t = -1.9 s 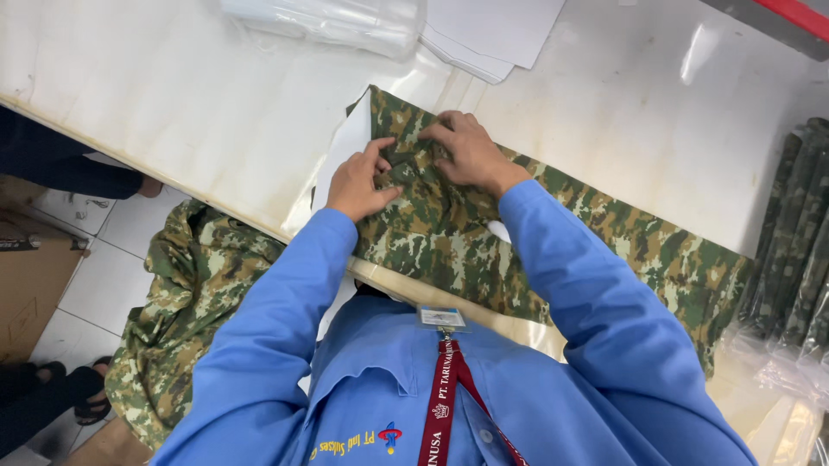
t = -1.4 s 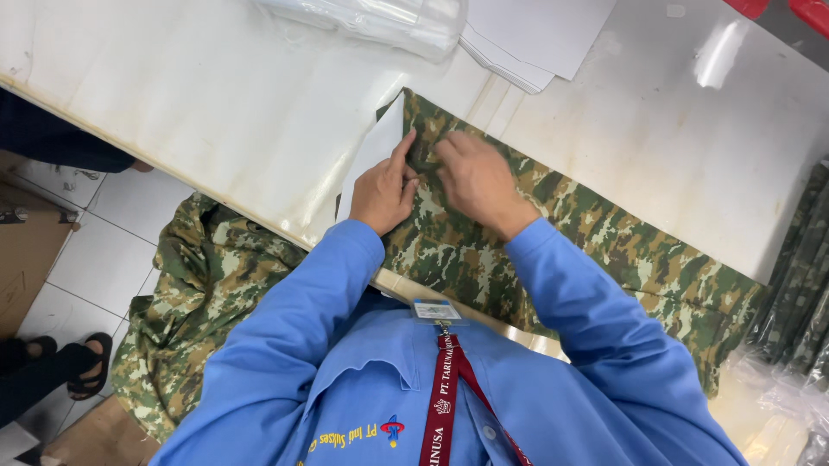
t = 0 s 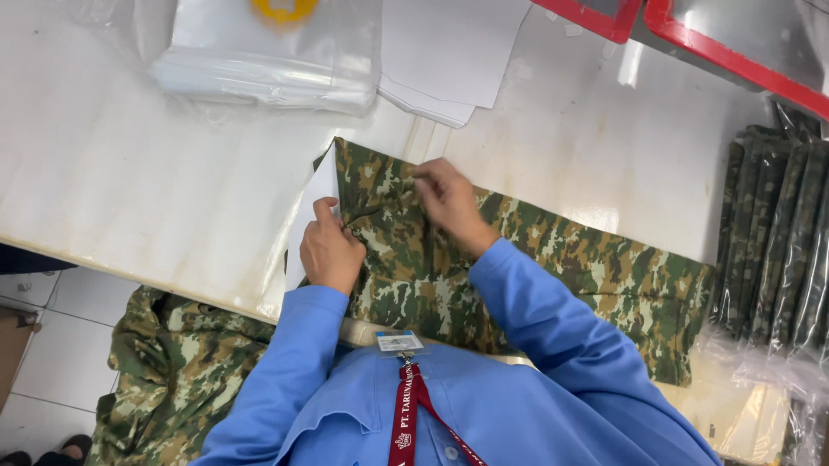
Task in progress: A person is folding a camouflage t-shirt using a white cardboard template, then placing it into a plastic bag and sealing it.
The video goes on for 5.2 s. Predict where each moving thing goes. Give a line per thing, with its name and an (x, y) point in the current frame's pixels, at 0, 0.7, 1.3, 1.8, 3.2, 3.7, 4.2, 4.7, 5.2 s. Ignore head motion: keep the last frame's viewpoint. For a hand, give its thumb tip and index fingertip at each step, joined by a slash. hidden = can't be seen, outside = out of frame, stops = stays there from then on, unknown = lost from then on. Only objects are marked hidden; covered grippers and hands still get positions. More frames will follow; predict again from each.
camouflage t-shirt with white cardboard insert: (499, 259) (486, 255) (453, 282) (451, 278) (514, 287) (498, 284) (495, 281) (498, 277) (489, 284)
small clear plastic clip: hidden (521, 116) (352, 220) (348, 223) (343, 217) stops
left hand: (342, 244)/(333, 215) (348, 239)/(314, 200) (348, 242)/(307, 198) (347, 243)/(305, 198) (449, 263)/(446, 231) (481, 271)/(479, 239) (483, 275)/(481, 240) (478, 271)/(478, 237) (659, 336)/(683, 341)
right hand: (427, 182)/(419, 173) (509, 118)/(517, 114) (359, 223)/(347, 216) (346, 218)/(345, 224) (658, 338)/(667, 329) (689, 399)/(698, 391) (669, 331)/(688, 344) (681, 338)/(691, 349) (663, 360)/(681, 342)

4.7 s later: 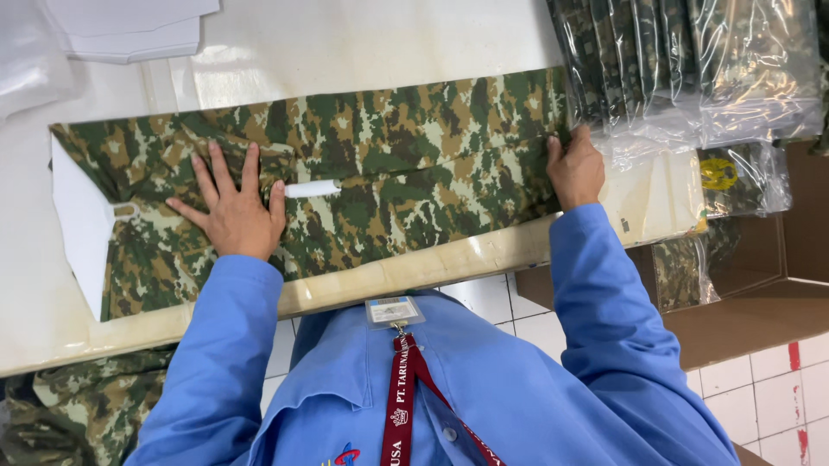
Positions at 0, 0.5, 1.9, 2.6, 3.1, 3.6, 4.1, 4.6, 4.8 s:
camouflage t-shirt with white cardboard insert: (324, 188) (309, 200) (255, 199) (101, 251) (120, 256) (219, 137) (283, 134) (321, 159) (326, 168)
left hand: (277, 193)/(256, 157) (488, 160)/(516, 151) (386, 195)/(385, 191) (75, 324)/(56, 316) (69, 333)/(25, 331) (289, 311)/(288, 276) (272, 249)/(281, 240) (337, 286)/(349, 256) (335, 296)/(348, 269)
right hand: (556, 150)/(571, 156) (533, 182)/(539, 155) (429, 24)/(423, 19) (33, 179)/(42, 172) (71, 162)/(60, 135) (166, 195)/(155, 190) (331, 185)/(313, 166) (363, 238)/(378, 183) (367, 271)/(372, 206)

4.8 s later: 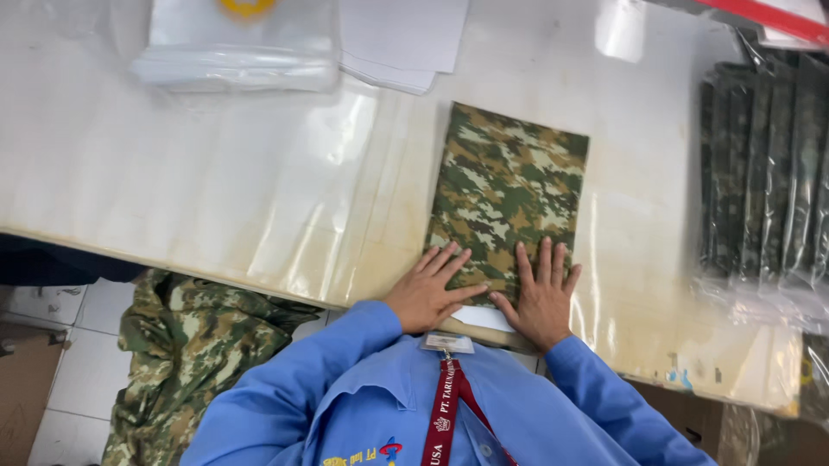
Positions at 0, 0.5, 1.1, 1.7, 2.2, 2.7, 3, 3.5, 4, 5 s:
camouflage t-shirt with white cardboard insert: (505, 207) (488, 203) (490, 173) (487, 185) (492, 197) (508, 211) stops
clear plastic bag with yellow logo: hidden outside outside outside (227, 95) (307, 187) (314, 210) (333, 236) (333, 230) (531, 163)
left hand: (463, 312)/(485, 294) (318, 108)/(322, 103) (229, 45)/(209, 15) (214, 18)/outside (239, 162)/(242, 132) (338, 263)/(328, 232) (406, 283)/(382, 236) (414, 253)/(416, 266) (420, 249)/(418, 263) (541, 321)/(535, 311)
right hand: (490, 303)/(520, 251) (402, 231)/(421, 192) (405, 230)/(424, 190) (402, 227)/(422, 190) (404, 232)/(423, 196) (455, 207)/(449, 212) (440, 233)/(444, 239) (440, 251)/(454, 272) (438, 247)/(438, 270) (484, 230)/(491, 184)

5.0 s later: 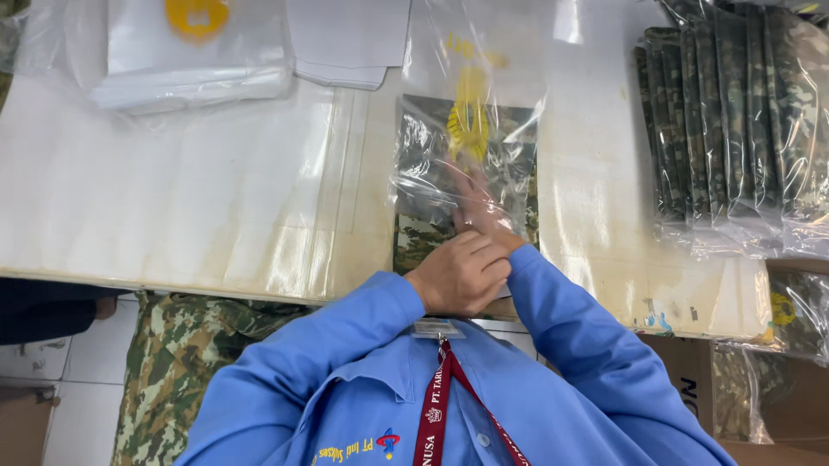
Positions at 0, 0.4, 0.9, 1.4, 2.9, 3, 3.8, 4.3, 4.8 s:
camouflage t-shirt with white cardboard insert: (464, 194) (464, 194) (464, 194) (464, 194) (478, 172) (477, 185) (477, 192) (474, 177) (465, 176)
clear plastic bag with yellow logo: (469, 129) (463, 130) (456, 135) (452, 142) (441, 62) (440, 65) (440, 67) (442, 54) (451, 65)
left hand: (505, 279)/(499, 272) (457, 234)/(446, 217) (453, 247)/(441, 227) (430, 266)/(409, 206) (435, 203)/(445, 169) (418, 200)/(424, 180) (513, 117)/(516, 104) (514, 88)/(512, 95) (496, 128)/(507, 118)
right hand: (448, 211)/(446, 164) (463, 204)/(452, 178) (450, 193)/(451, 174) (461, 279)/(472, 236) (483, 154)/(490, 105) (488, 155)/(494, 110) (538, 133)/(541, 135) (526, 118)/(524, 104) (534, 127)/(536, 115)

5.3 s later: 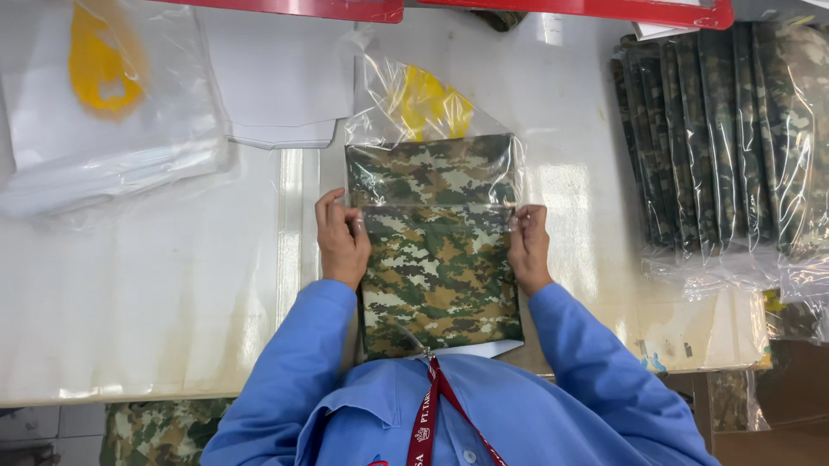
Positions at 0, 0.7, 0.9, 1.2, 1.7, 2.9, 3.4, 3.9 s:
camouflage t-shirt with white cardboard insert: (437, 246) (472, 253) (478, 273) (449, 287) (435, 285) (441, 204) (612, 249) outside
clear plastic bag with yellow logo: (430, 129) (486, 194) (490, 190) (455, 209) (433, 277) (440, 227) (608, 272) outside
left hand: (355, 223)/(354, 225) (393, 286)/(400, 243) (403, 281)/(408, 285) (371, 318)/(369, 326) (362, 419)/(356, 421) (391, 316)/(373, 273) (542, 383)/(573, 327) (807, 281)/(815, 235)
right hand: (518, 228)/(519, 225) (536, 317)/(550, 302) (543, 322)/(549, 319) (534, 332)/(536, 331) (519, 409)/(520, 413) (544, 269)/(548, 269) (686, 347)/(681, 336) outside

